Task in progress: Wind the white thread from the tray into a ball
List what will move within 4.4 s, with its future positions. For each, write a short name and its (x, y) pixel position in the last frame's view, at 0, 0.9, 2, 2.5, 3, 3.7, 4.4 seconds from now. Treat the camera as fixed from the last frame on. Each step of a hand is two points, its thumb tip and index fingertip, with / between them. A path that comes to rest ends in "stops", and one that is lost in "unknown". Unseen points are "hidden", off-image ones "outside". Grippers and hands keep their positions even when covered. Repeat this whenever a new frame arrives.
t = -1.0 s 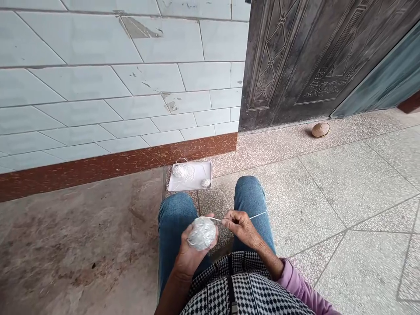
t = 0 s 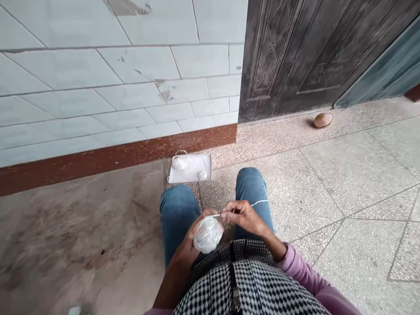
large ball of white thread: (206, 219) (208, 226) (214, 231) (204, 224) (204, 225) (208, 229) (200, 235)
loose white thread strand: (226, 213) (227, 201) (228, 209) (240, 188) (240, 200) (231, 205) (230, 207)
right hand: (218, 217)/(225, 223) (226, 206)/(224, 204) (223, 205)/(231, 214) (262, 189)/(261, 184) (221, 213)/(217, 209) (218, 213)/(221, 215) (219, 214)/(222, 226)

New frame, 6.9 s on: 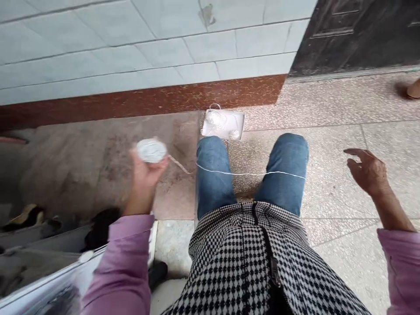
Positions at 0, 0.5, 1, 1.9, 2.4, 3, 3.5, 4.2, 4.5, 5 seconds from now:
large ball of white thread: hidden (196, 160) (189, 171) (218, 176) (227, 185) (126, 161) (167, 160) (209, 183) (214, 188) (216, 191)
loose white thread strand: hidden (269, 168) (245, 163) (271, 171) (267, 171) (250, 161) (244, 157) (261, 146) (262, 147) (246, 189)
right hand: (345, 159)/(339, 157) (208, 167)/(203, 159) (255, 164)/(258, 170) (231, 178)/(224, 169) (246, 176)/(247, 181) unknown

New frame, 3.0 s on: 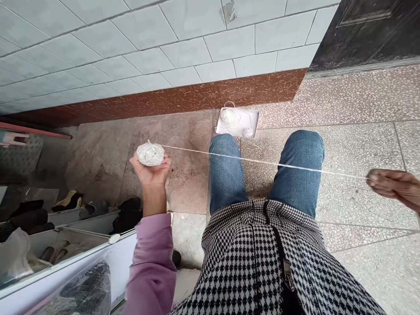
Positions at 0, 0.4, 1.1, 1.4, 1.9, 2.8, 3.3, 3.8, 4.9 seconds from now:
large ball of white thread: (150, 154) (186, 154) (227, 177) (232, 183) (233, 185) (261, 163) (259, 160) (259, 182) (259, 157)
loose white thread strand: (267, 158) (260, 154) (281, 142) (282, 143) (264, 185) (292, 156) (285, 147) (277, 138) (303, 132)
left hand: (131, 151)/(146, 147) (171, 144)/(182, 143) (215, 165)/(231, 162) (225, 180)/(233, 166) (236, 195)/(238, 176) (265, 170)/(267, 159) (260, 166)/(266, 155) (273, 185)/(273, 165) (261, 157)/(265, 152)

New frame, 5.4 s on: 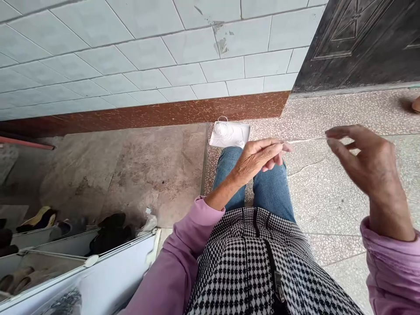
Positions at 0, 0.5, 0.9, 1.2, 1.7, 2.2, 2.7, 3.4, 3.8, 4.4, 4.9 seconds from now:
loose white thread strand: (299, 141) (275, 165) (271, 170) (275, 173) (277, 165) (262, 174) (276, 179) (274, 178) (282, 170) (283, 156) (243, 172)
left hand: (287, 146)/(292, 154) (268, 163)/(270, 166) (265, 167)/(265, 172) (265, 173)/(269, 175) (235, 165)/(236, 167) (259, 176)/(256, 180) (246, 175)/(242, 180) (264, 176)/(264, 181) (229, 167)/(231, 169) (218, 175)/(218, 177) (227, 172)/(227, 174)

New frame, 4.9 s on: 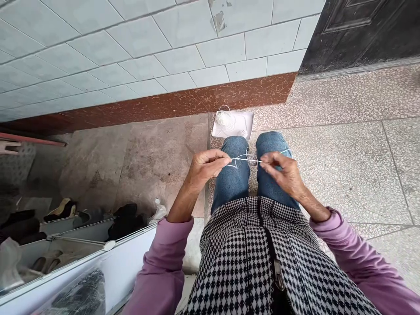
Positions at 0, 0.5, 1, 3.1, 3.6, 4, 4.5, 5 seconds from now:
large ball of white thread: (253, 159) (253, 159) (253, 159) (254, 155) (250, 161) (260, 148) (235, 164) (205, 162)
loose white thread strand: (246, 160) (259, 158) (272, 155) (255, 165) (278, 170) (297, 172) (262, 182) (225, 146)
left hand: (230, 160)/(230, 163) (232, 157)/(244, 148) (240, 152)/(242, 156) unknown
right hand: (259, 165)/(261, 166) (277, 160)/(279, 170) (303, 161)/(308, 168) (255, 159)/(259, 149) (262, 161)/(262, 155) (277, 149)/(260, 142) (253, 174)/(250, 157) unknown

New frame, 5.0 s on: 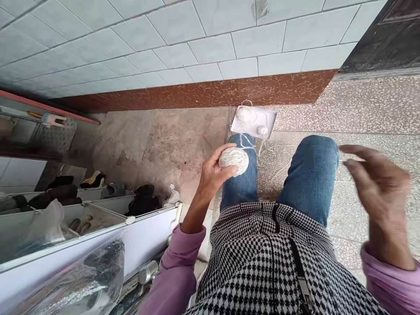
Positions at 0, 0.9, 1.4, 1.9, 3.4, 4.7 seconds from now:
large ball of white thread: (234, 161) (245, 167) (240, 165) (237, 154) (280, 162) (260, 171)
loose white thread strand: (253, 146) (279, 168) (275, 168) hidden (322, 167) (306, 173)
left hand: (238, 167)/(235, 147) (254, 184)/(244, 151) (244, 178)/(238, 149) (239, 164)/(233, 140) (277, 170)/(275, 152) (264, 180)/(262, 162)

